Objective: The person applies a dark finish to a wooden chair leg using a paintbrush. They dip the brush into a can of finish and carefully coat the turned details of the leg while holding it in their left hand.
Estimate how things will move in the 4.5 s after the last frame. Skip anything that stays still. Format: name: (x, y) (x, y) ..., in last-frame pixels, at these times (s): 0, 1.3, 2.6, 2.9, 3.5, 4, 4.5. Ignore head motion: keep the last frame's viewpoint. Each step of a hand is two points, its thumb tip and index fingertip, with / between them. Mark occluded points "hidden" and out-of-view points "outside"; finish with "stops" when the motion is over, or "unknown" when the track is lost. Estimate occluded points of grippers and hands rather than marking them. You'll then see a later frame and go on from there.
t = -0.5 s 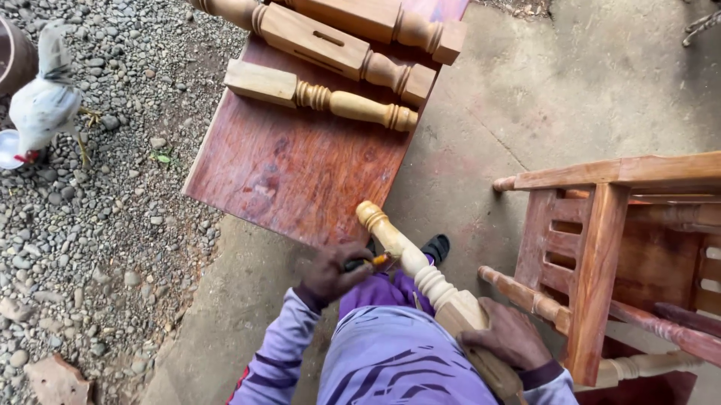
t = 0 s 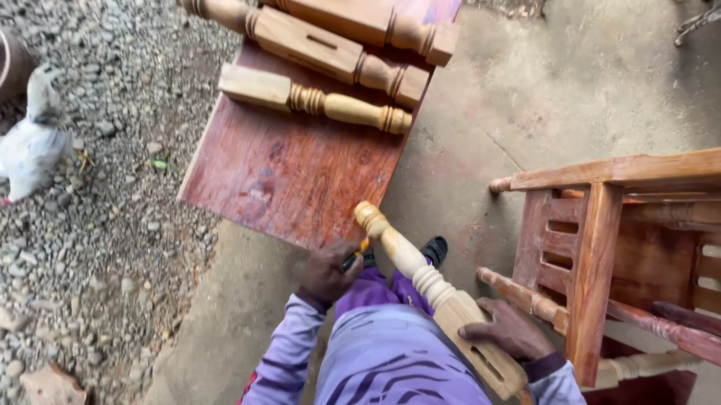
turned wooden chair leg: (435, 288) (482, 314) outside (702, 372) (714, 367) (697, 365) (681, 355)
paintbrush with orange and black handle: (360, 247) (442, 299) outside outside outside outside outside
left hand: (359, 258)/(357, 246) (429, 309)/(439, 294) outside outside outside outside outside
right hand: (462, 329)/(475, 307) (509, 380)/(486, 359) outside outside outside outside outside

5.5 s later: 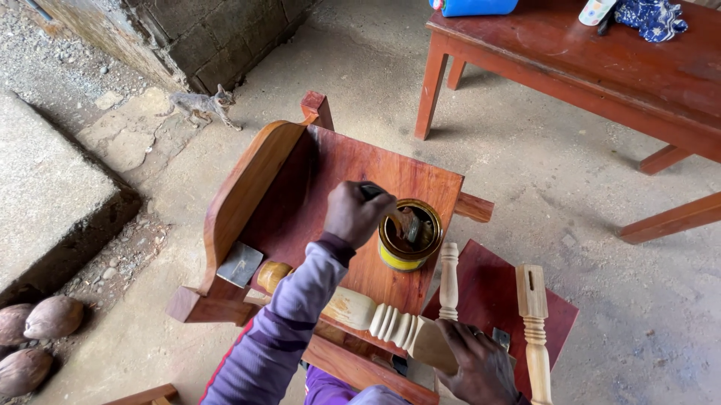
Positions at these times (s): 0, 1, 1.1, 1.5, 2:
paintbrush with orange and black handle: (391, 210) (373, 212) (373, 211) (388, 234) (396, 237)
left hand: (392, 200)/(389, 203) (354, 198)/(362, 208) (355, 198)/(363, 206) (385, 246)/(391, 228) (379, 266)/(396, 250)

